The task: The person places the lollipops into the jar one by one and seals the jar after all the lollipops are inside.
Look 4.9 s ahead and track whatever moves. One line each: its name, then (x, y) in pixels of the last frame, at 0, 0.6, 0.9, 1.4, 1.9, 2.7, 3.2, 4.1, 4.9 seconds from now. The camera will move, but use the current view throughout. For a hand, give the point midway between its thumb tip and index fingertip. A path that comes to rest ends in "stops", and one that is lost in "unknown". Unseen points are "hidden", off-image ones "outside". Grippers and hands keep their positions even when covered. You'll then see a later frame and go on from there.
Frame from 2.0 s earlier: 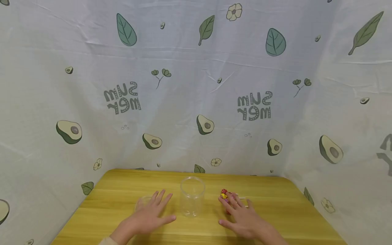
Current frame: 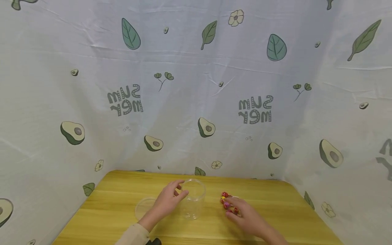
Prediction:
right hand: (232, 207) (243, 200) (247, 198) (252, 201) (253, 208) (252, 217) (250, 218) (250, 220) (252, 221)

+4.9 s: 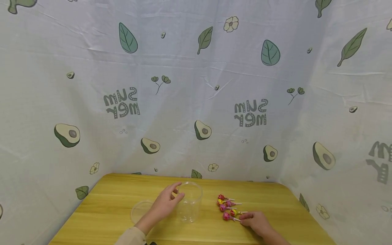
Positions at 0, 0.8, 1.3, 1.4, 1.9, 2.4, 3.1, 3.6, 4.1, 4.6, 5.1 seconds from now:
pink lollipop: (228, 217) (227, 217) (227, 217) (227, 217) (226, 217) (225, 209) (220, 199) (218, 193) (214, 185) (209, 182) (205, 181)
right hand: (248, 223) (247, 224) (247, 224) (247, 225) (246, 224) (244, 217) (240, 207) (238, 199) (234, 191) (229, 187) (225, 185)

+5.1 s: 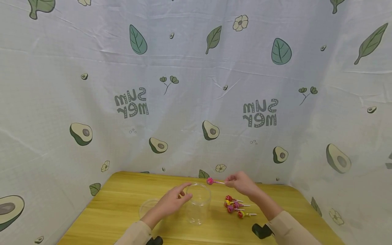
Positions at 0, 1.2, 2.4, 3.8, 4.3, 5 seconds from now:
pink lollipop: (212, 182) (202, 185) (195, 190) (190, 205) (190, 209) (195, 212)
right hand: (233, 186) (222, 185) (214, 186) (209, 191) (207, 196) (208, 197)

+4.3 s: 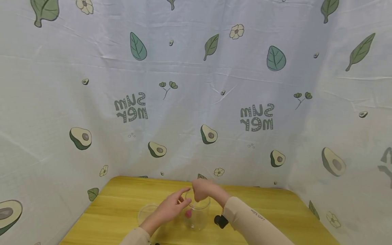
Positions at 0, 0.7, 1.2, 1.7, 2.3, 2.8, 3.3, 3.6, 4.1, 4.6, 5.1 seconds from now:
right hand: (206, 199) (207, 200) (208, 200) (214, 198) (225, 198) (234, 200) (242, 201) (245, 204) (251, 209) (253, 212) (255, 215)

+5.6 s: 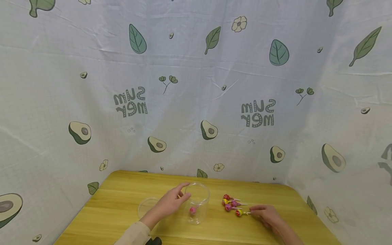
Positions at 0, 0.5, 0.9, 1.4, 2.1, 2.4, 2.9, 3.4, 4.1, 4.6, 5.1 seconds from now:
red and yellow lollipop: (241, 213) (241, 213) (241, 213) (240, 213) (239, 213) (239, 213) (240, 211) (237, 205) (235, 197) (232, 192) (227, 186)
right hand: (258, 213) (260, 215) (259, 217) (258, 217) (258, 219) (258, 218) (259, 217) (258, 211) (254, 202) (251, 196) (247, 192)

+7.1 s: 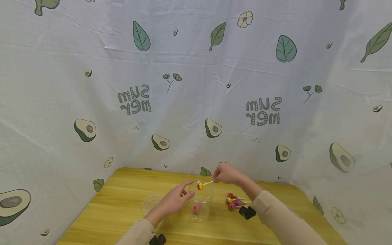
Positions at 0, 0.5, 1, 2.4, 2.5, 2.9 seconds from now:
red and yellow lollipop: (202, 186) (197, 189) (194, 193) (193, 205) (191, 207) (190, 208)
right hand: (221, 183) (215, 186) (212, 188) (211, 192) stops

